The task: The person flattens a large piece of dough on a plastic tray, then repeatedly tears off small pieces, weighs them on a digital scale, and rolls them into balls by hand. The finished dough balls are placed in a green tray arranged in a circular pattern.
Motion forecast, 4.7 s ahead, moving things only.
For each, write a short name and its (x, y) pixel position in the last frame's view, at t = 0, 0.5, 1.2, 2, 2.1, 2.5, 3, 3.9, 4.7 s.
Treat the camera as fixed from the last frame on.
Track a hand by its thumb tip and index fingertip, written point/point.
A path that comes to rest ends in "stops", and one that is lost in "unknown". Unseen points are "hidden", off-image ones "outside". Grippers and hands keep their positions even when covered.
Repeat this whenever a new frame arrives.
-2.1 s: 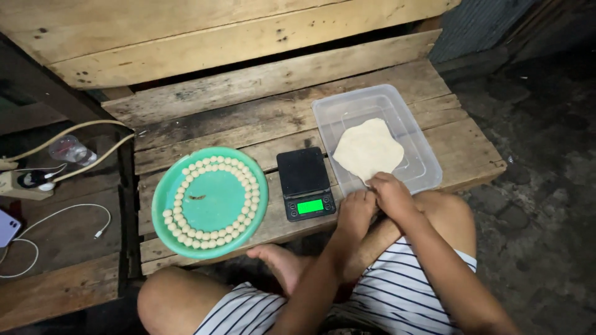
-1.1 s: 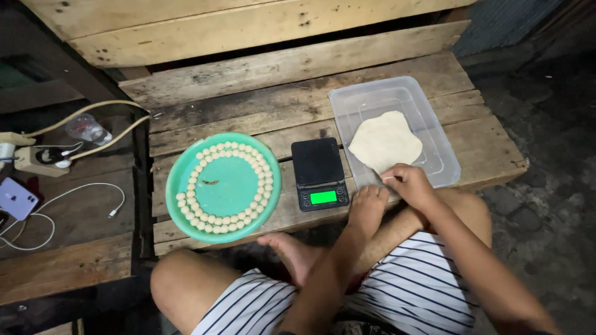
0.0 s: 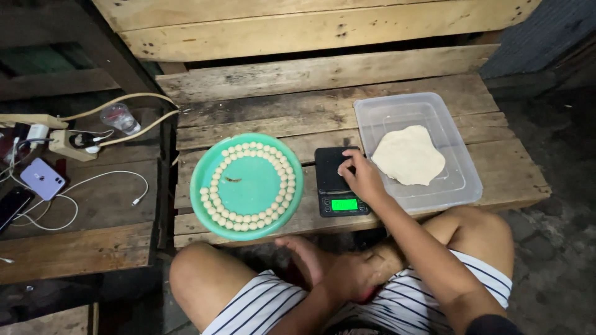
small dough piece: hidden hidden hidden hidden (404, 189) (399, 194) (356, 186) (356, 231) (342, 171)
left hand: (379, 277)/(379, 263) (374, 276)/(373, 274) (418, 244)/(416, 217) (421, 239)/(410, 214) (421, 239)/(410, 213) (421, 240)/(411, 214) (348, 236)/(343, 234) (348, 232)/(348, 234) (346, 221)/(337, 225)
right hand: (341, 169)/(346, 154) (420, 177)/(419, 173) (399, 185)/(398, 179) (404, 192)/(402, 189) (407, 194)/(404, 192) (400, 197)/(400, 184) (361, 186)/(365, 167) (359, 229)/(362, 217) (341, 172)/(348, 150)

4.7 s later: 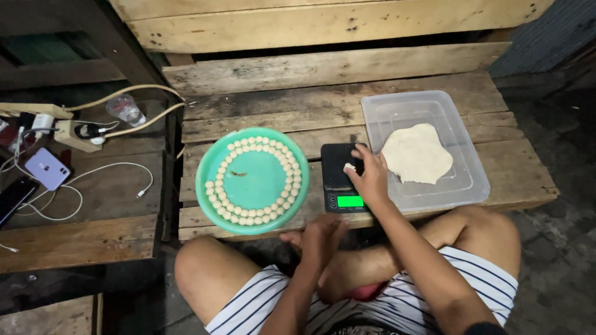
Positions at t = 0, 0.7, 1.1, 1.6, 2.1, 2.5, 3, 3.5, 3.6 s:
small dough piece: (351, 168) (351, 168) (351, 168) (351, 168) (351, 168) (351, 168) (344, 164) (337, 160) (339, 168)
small dough piece: (349, 167) (383, 189) (404, 202) (429, 179) hidden hidden hidden hidden hidden
left hand: (352, 217)/(343, 221) (368, 230)/(360, 222) (365, 228)/(356, 225) (360, 222)/(355, 220) (360, 221)/(356, 219) (360, 224)/(356, 218) (351, 175)/(351, 160) (337, 157)/(337, 153) (333, 170)/(336, 163)
right hand: (348, 168)/(356, 146) (364, 225)/(362, 233) (407, 204)/(400, 197) (430, 177)/(425, 181) (407, 172)/(408, 171) (401, 183)/(406, 174) (415, 177)/(418, 174) (402, 181)/(403, 179) (403, 185)/(404, 182)

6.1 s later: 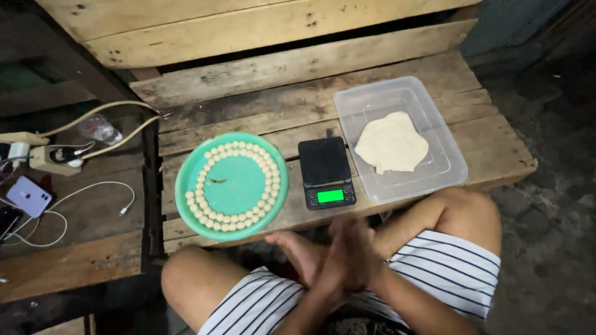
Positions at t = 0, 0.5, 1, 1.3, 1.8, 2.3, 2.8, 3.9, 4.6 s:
left hand: (341, 238)/(342, 238) (329, 232)/(321, 231) (251, 203)/(248, 201) (187, 180)/(183, 180) (190, 187)/(185, 187) (185, 195)/(189, 186) (198, 195)/(191, 182) (388, 249)/(386, 235) (394, 219)/(398, 205)
right hand: (347, 233)/(360, 202) (335, 240)/(339, 202) (353, 240)/(353, 200) (341, 230)/(345, 197) (352, 219)/(353, 192) (353, 216)/(354, 192) (360, 209)/(362, 189) (375, 175)/(385, 165) (380, 173)/(379, 169)

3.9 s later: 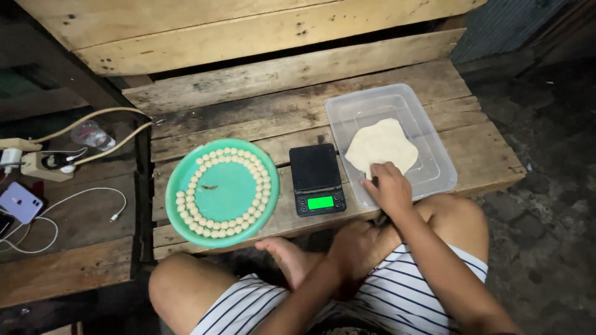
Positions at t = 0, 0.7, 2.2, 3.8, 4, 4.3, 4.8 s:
small dough piece: hidden hidden (332, 161) (313, 168) stops
left hand: (376, 255)/(374, 241) (383, 226)/(387, 212) (382, 225)/(383, 220) unknown
right hand: (365, 182)/(374, 172) (370, 180)/(369, 176) (331, 169)/(328, 161) (388, 172)/(386, 168) (387, 172)/(386, 168) (374, 178)/(374, 170) (366, 172)/(372, 174)

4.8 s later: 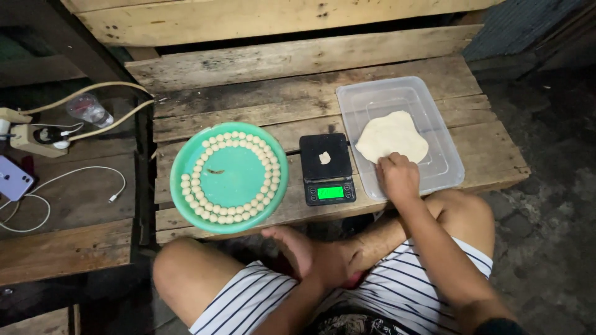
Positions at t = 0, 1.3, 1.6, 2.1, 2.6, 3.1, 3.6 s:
left hand: (363, 253)/(357, 257) (395, 239)/(398, 214) (392, 239)/(395, 215) (389, 245)/(384, 241) (323, 155)/(326, 144) (329, 173)/(334, 163) (178, 249)/(171, 240)
right hand: (380, 166)/(385, 168) (333, 152)/(330, 157) (322, 156)/(330, 148) (390, 178)/(395, 181) (377, 182)/(379, 184) (381, 205)/(384, 191) (377, 201)/(377, 197)

